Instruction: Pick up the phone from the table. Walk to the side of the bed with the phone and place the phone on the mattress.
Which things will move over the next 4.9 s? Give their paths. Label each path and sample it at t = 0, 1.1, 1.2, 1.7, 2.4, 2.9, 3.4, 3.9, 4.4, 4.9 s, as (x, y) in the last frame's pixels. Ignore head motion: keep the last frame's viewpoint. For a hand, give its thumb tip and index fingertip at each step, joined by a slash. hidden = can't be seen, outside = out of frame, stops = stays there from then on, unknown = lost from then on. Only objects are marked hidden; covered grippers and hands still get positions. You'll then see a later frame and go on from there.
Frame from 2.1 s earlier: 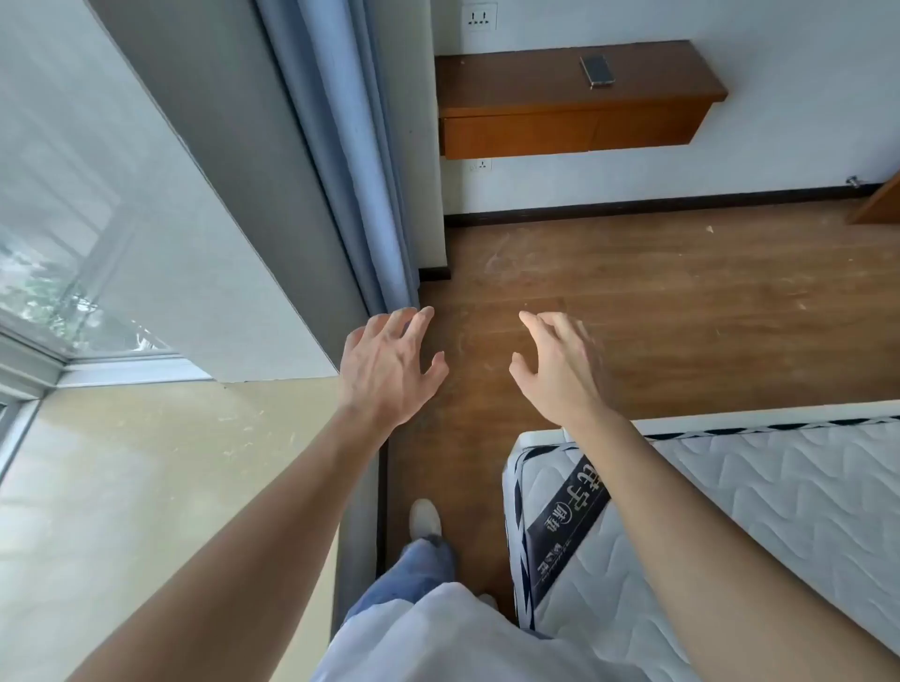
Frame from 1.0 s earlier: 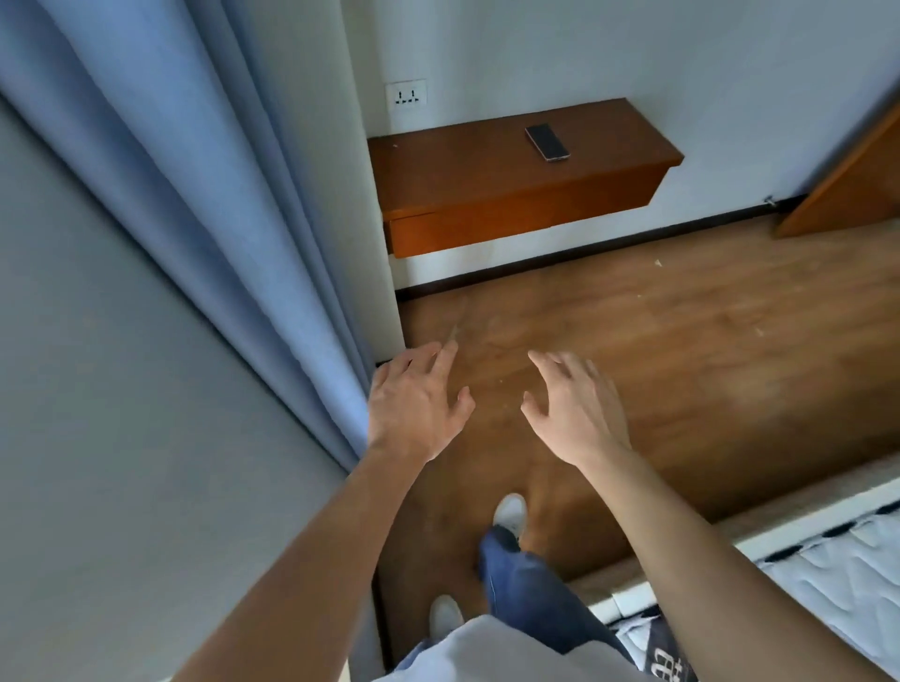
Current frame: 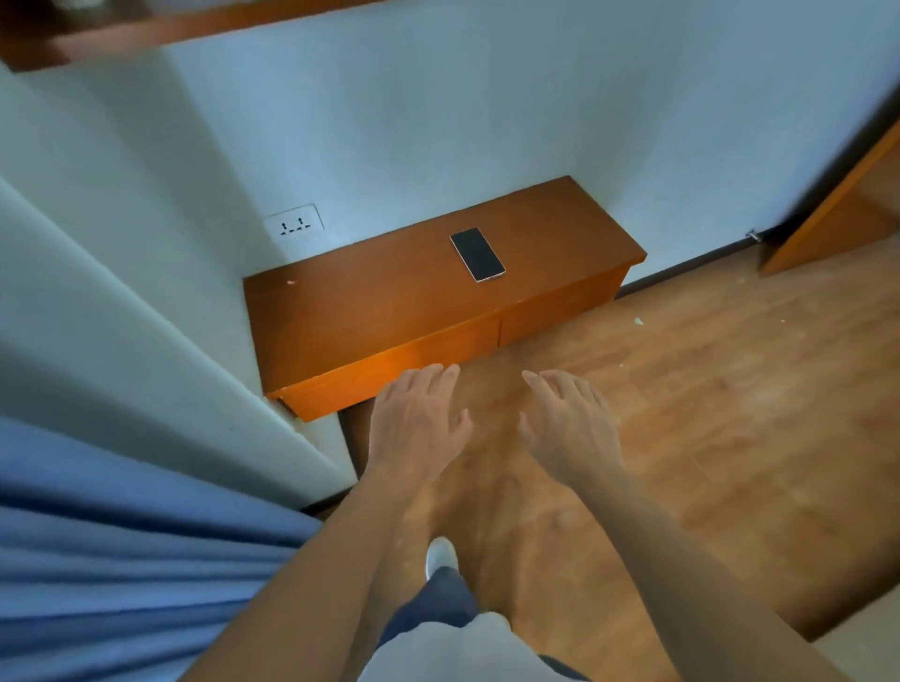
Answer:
black smartphone: (477, 255) (477, 255) (477, 255) (477, 255) (476, 250) (481, 248) (469, 207) (465, 198) (474, 193) (524, 219)
left hand: (465, 405)/(451, 367) (462, 220)/(446, 207) (466, 220)/(450, 209) (486, 234)/(460, 233) (491, 242)/(455, 251) (487, 239)/(465, 241) (465, 191)/(449, 197) (459, 181)/(443, 185) (467, 181)/(458, 180) (528, 198)/(516, 199)
right hand: (521, 418)/(530, 377) (499, 232)/(503, 216) (499, 231)/(501, 215) (512, 239)/(505, 228) (524, 264)/(515, 250) (520, 256)/(510, 239) (494, 193)/(488, 208) (481, 200)/(480, 208) (488, 191)/(487, 198) (535, 220)/(530, 233)

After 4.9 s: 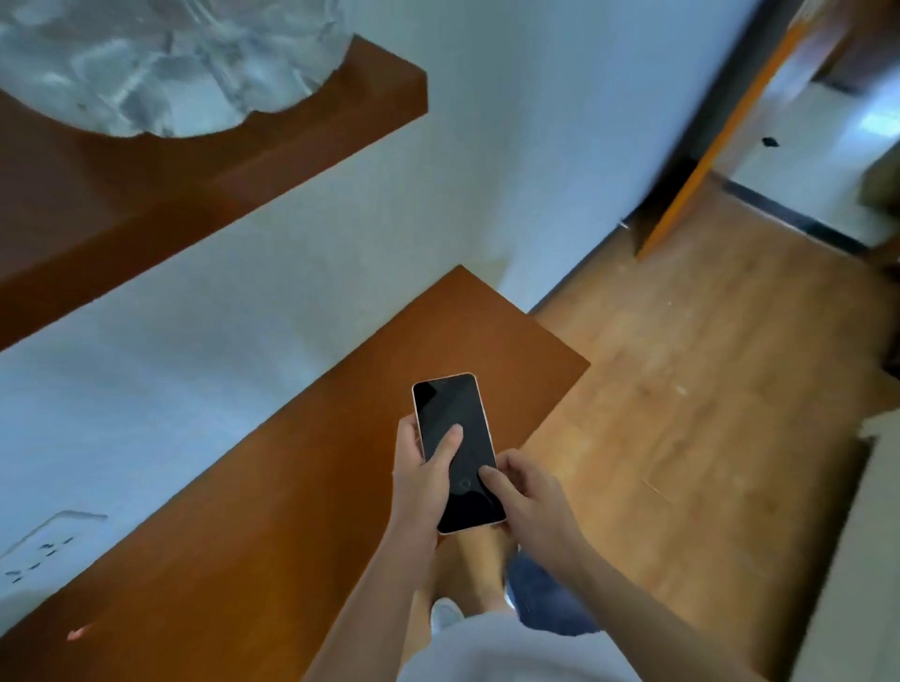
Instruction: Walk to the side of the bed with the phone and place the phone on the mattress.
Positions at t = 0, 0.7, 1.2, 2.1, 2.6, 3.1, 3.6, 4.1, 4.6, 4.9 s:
black smartphone: (458, 453) (706, 440) outside outside outside outside outside outside outside outside
left hand: (457, 424)/(433, 411) (723, 421)/(712, 408) outside outside outside outside outside outside outside outside
right hand: (483, 468)/(480, 486) (724, 467)/(719, 481) outside outside outside outside outside outside outside outside

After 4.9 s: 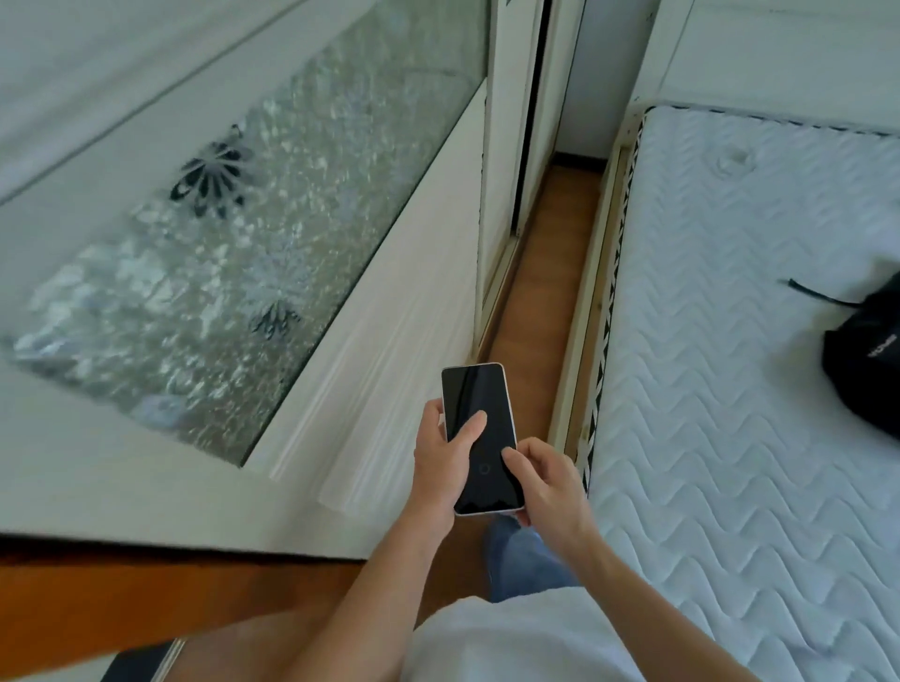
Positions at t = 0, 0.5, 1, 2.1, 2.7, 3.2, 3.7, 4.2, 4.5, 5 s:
black smartphone: (482, 439) (586, 246) (613, 187) (621, 58) (653, 8) outside outside outside (744, 14) (725, 85)
left hand: (485, 416)/(471, 409) (581, 243)/(565, 242) (610, 193)/(600, 192) (618, 73)/(613, 74) (648, 20)/(643, 21) (672, 5)/(667, 9) outside (745, 15)/(744, 19) (742, 31)/(742, 33) (725, 96)/(723, 99)
right hand: (505, 451)/(503, 473) (594, 273)/(588, 288) (618, 215)/(613, 227) (625, 85)/(624, 91) (653, 34)/(651, 41) (673, 16)/(669, 24) outside/(717, 5) (738, 22)/(733, 23) (732, 40)/(729, 38) (720, 108)/(712, 110)

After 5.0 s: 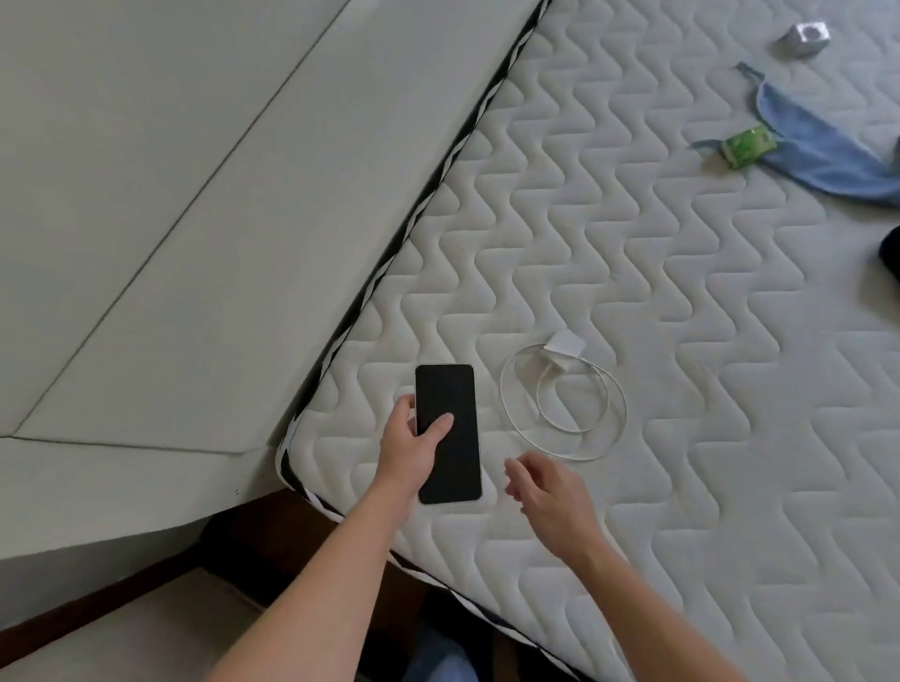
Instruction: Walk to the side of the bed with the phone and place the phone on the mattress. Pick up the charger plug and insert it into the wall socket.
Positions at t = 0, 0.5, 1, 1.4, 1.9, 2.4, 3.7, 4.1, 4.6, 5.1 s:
black smartphone: (449, 433) (459, 406) (459, 405) (450, 400) (450, 400) (450, 400) (450, 400) hidden hidden hidden
white charger plug: (564, 349) (564, 349) (564, 349) (564, 349) (562, 346) (540, 336) outside outside outside (5, 492)
white charging cable: (564, 404) (564, 404) (564, 404) (564, 404) (562, 398) (558, 407) outside outside hidden hidden
left hand: (452, 414)/(436, 401) (462, 398)/(448, 393) (464, 398)/(432, 390) (422, 423)/(417, 363) (428, 430)/(418, 364) (427, 426)/(418, 361) outside outside outside outside
right hand: (509, 463)/(506, 485) (515, 526)/(523, 473) (507, 518)/(520, 467) (545, 402)/(553, 389) (536, 345)/(585, 347) (524, 342)/(545, 351) outside outside outside/(4, 514) outside/(43, 487)

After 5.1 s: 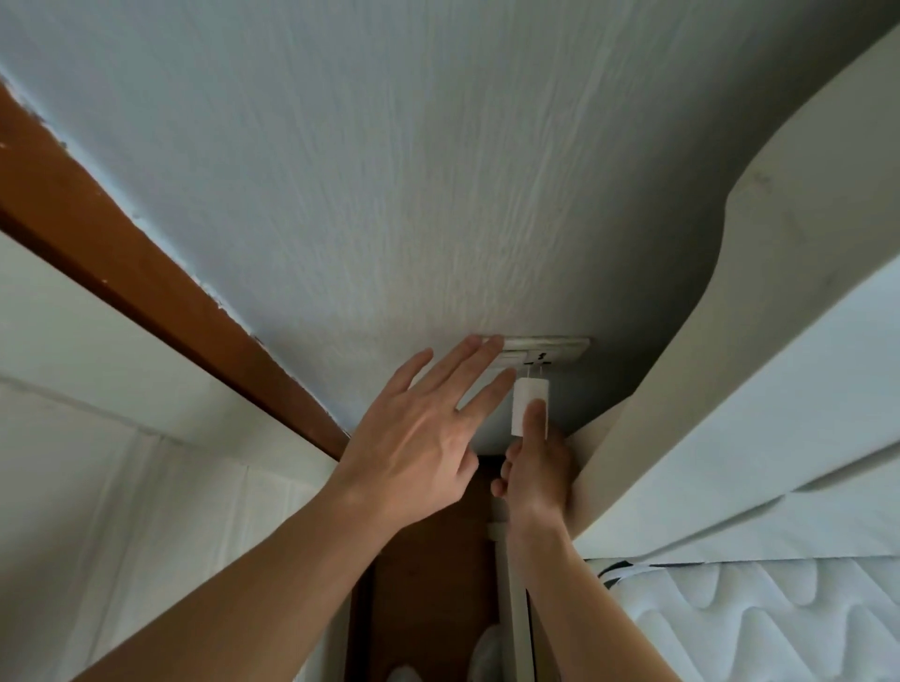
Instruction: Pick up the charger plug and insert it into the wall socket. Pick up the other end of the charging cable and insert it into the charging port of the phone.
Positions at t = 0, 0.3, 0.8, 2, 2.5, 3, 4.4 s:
white charger plug: (530, 402) (533, 400) (534, 398) (538, 398) (538, 381) (539, 381) hidden
left hand: (472, 443)/(505, 367) (471, 445)/(504, 366) (475, 440)/(498, 361) (471, 444)/(496, 364) (471, 433)/(498, 362) (464, 448)/(497, 359) outside
right hand: (541, 404)/(526, 414) (549, 395)/(528, 408) (527, 402)/(512, 433) (546, 396)/(548, 391) (551, 376)/(549, 376) (538, 382)/(535, 409) outside

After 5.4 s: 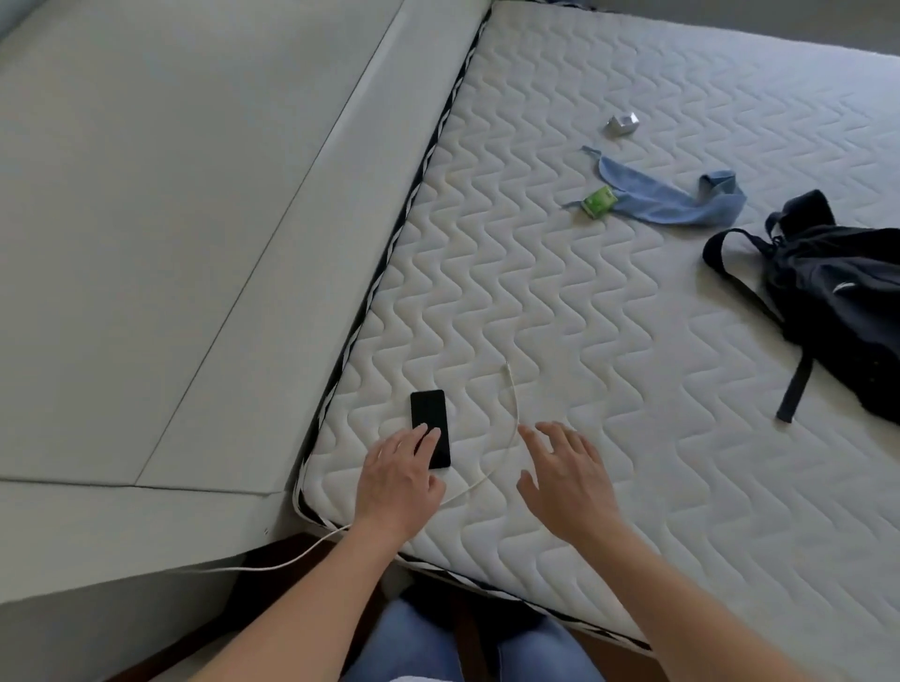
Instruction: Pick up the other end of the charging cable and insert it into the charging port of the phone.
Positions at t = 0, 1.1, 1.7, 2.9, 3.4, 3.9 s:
black smartphone: (430, 427) (430, 427) (430, 427) (457, 379) stops
white charging cable: (475, 485) (476, 481) (466, 497) (447, 518) (438, 517) (446, 517)
left hand: (431, 484)/(432, 439) (446, 448)/(448, 408) (458, 394)/(467, 367) stops
right hand: (528, 487)/(530, 443) (507, 371)/(513, 379) (490, 403)/(491, 405) (456, 420)/(460, 432) (458, 423)/(464, 435) (459, 421)/(468, 431)

